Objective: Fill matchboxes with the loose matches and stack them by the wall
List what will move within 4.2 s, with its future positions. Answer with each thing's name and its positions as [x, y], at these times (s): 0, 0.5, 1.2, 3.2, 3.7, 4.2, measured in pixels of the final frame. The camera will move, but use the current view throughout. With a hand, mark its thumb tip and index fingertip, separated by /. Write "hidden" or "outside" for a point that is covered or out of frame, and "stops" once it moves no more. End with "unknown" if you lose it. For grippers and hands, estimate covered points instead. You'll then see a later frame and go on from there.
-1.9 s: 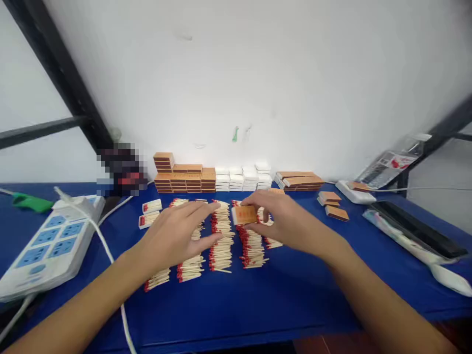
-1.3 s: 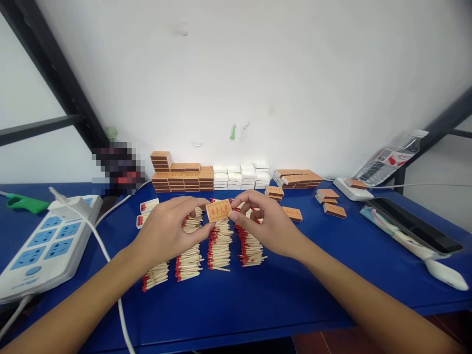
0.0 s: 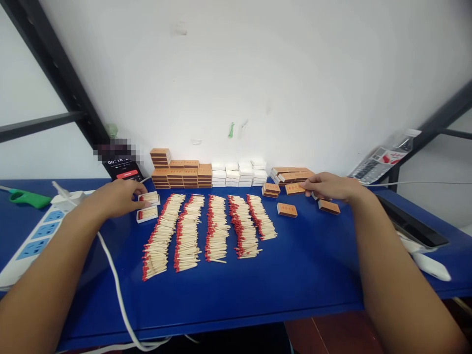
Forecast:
orange matchbox sleeve: [295, 188] [285, 196] stops
orange matchbox sleeve: [287, 209] [287, 209] [220, 216] [286, 192] stops
left hand: [154, 202]/[145, 196] [157, 194]/[145, 190] [216, 230]/[217, 206] [150, 217]/[142, 212] [163, 201]/[156, 194] [187, 204]/[182, 201]
right hand: [296, 186]/[310, 196] [285, 201]/[298, 203] [229, 229]/[222, 214] [286, 191]/[304, 199] unknown

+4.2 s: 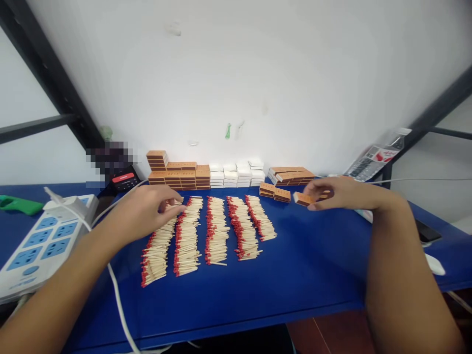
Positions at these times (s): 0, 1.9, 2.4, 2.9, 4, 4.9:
orange matchbox sleeve: hidden [305, 180] [301, 202] stops
orange matchbox sleeve: [319, 189] [319, 189] [319, 189] [319, 190] [219, 210] [248, 183]
white tray of matches: hidden hidden hidden hidden [210, 215] [175, 198]
left hand: [186, 206]/[181, 204] [154, 200]/[147, 198] [154, 195]/[144, 189] [159, 193]/[153, 188] [214, 221]/[219, 202] [184, 205]/[178, 196]

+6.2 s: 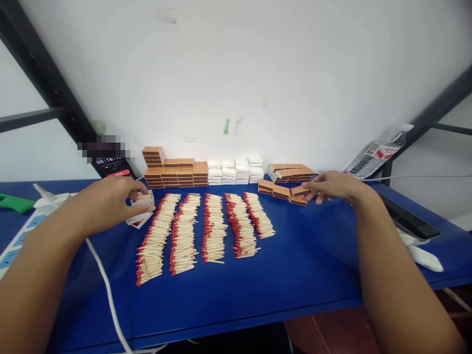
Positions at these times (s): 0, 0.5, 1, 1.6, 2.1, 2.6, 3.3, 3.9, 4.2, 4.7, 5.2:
orange matchbox sleeve: [298, 200] [298, 200] [298, 200] [298, 200] [298, 200] [298, 200] [298, 200] [298, 194] [263, 164] [199, 162] [199, 159]
orange matchbox sleeve: [299, 190] [296, 193] [296, 193] [296, 193] [296, 193] [296, 193] [296, 193] [300, 188] [266, 158] [200, 157] [200, 153]
orange matchbox sleeve: [316, 191] [317, 190] [236, 193] [212, 210] [236, 188] [271, 169] [292, 213] stops
white tray of matches: hidden hidden hidden [200, 215] [186, 201] [141, 193] [141, 196] hidden hidden hidden hidden
left hand: [153, 205]/[145, 196] [160, 196]/[154, 188] [197, 214]/[197, 193] [209, 221]/[212, 205] [188, 211]/[184, 196] [149, 194]/[142, 197] [151, 186]/[145, 182] [154, 187]/[150, 184] [154, 188]/[152, 188] stops
right hand: [296, 187]/[306, 194] [321, 199]/[314, 192] [241, 201]/[236, 187] [217, 218]/[223, 213] [241, 184]/[248, 196] [272, 165]/[275, 173] [292, 201]/[309, 206] [295, 200]/[302, 195] [260, 172]/[265, 168] [205, 166]/[204, 159] [203, 162]/[200, 154]

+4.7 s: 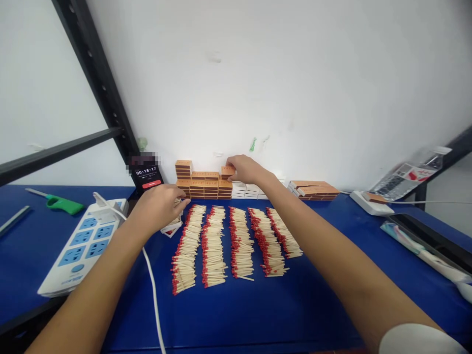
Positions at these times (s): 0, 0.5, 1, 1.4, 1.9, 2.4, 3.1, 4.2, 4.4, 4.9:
orange matchbox sleeve: [228, 175] [228, 173] [205, 174] [201, 176] stops
orange matchbox sleeve: [228, 170] [228, 167] [205, 169] [201, 171] stops
left hand: [187, 200]/[183, 201] [187, 198]/[183, 200] [186, 198]/[183, 199] [181, 186]/[177, 183] [181, 175]/[169, 158] [183, 168]/[172, 160] [184, 168]/[173, 159] [187, 177]/[173, 161] [187, 176]/[172, 162] [191, 178]/[171, 168]
right hand: [231, 179]/[229, 172] [229, 175]/[226, 167] [205, 177]/[206, 166] [202, 176]/[203, 172] [199, 173]/[199, 170] [197, 171]/[200, 170] [227, 178]/[227, 174] [205, 173]/[207, 175] [204, 172]/[207, 175] [295, 200]/[297, 200]

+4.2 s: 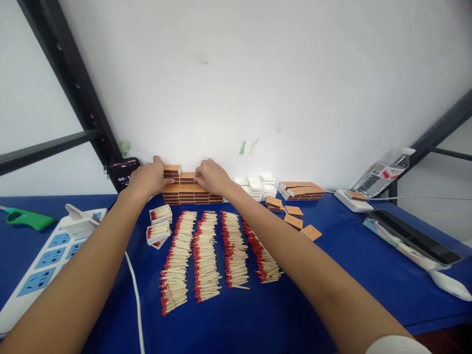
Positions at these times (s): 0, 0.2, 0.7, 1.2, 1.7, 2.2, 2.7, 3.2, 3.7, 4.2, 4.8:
orange matchbox sleeve: [294, 210] [294, 210] [294, 210] [296, 211] [295, 211] [295, 218] [247, 196] [205, 177] [200, 170] [188, 174] [187, 174]
orange matchbox sleeve: [311, 233] [311, 233] [311, 233] [311, 233] [309, 235] [296, 213] [249, 191] [205, 170] [200, 164] [187, 169] [187, 168]
left hand: [176, 183]/[160, 166] [176, 182]/[160, 168] [180, 184]/[159, 174] [182, 187]/[160, 178] [175, 190]/[158, 181] [176, 190]/[154, 183] [173, 188]/[156, 181] [178, 186]/[159, 179] stops
right hand: [195, 177]/[197, 180] [195, 177]/[197, 180] [286, 203]/[288, 202] [296, 216]/[299, 217] [314, 244]/[309, 232] [295, 226]/[296, 215] unknown

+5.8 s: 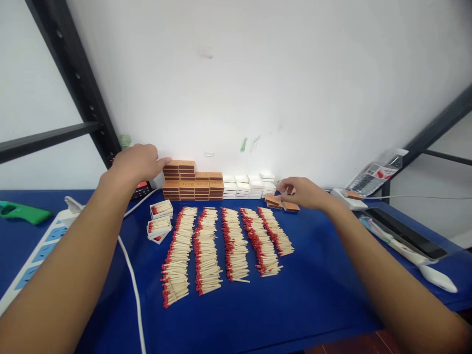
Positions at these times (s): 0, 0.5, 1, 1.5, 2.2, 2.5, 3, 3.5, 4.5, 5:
orange matchbox sleeve: [291, 206] [291, 206] [291, 206] [291, 206] [291, 206] [291, 206] [291, 206] [292, 204] [201, 165] [201, 165]
orange matchbox sleeve: [274, 199] [275, 199] [239, 172] [205, 169] [202, 167] stops
orange matchbox sleeve: [274, 205] [275, 205] [237, 179] [205, 176] stops
left hand: [170, 161]/[155, 164] [172, 164]/[152, 164] [177, 175]/[155, 176] [180, 177]/[158, 178] [182, 177]/[159, 178] [183, 177]/[159, 180] [181, 177]/[157, 183] [181, 179]/[157, 182] [179, 169]/[161, 172] [180, 169]/[161, 171]
right hand: [275, 195]/[277, 194] [277, 208]/[279, 203] [239, 184]/[242, 177] [208, 180]/[209, 166] [203, 174]/[208, 163] [203, 174]/[208, 164] [286, 205]/[289, 201] [287, 211]/[288, 207] [203, 168]/[203, 164] [203, 169]/[206, 168]

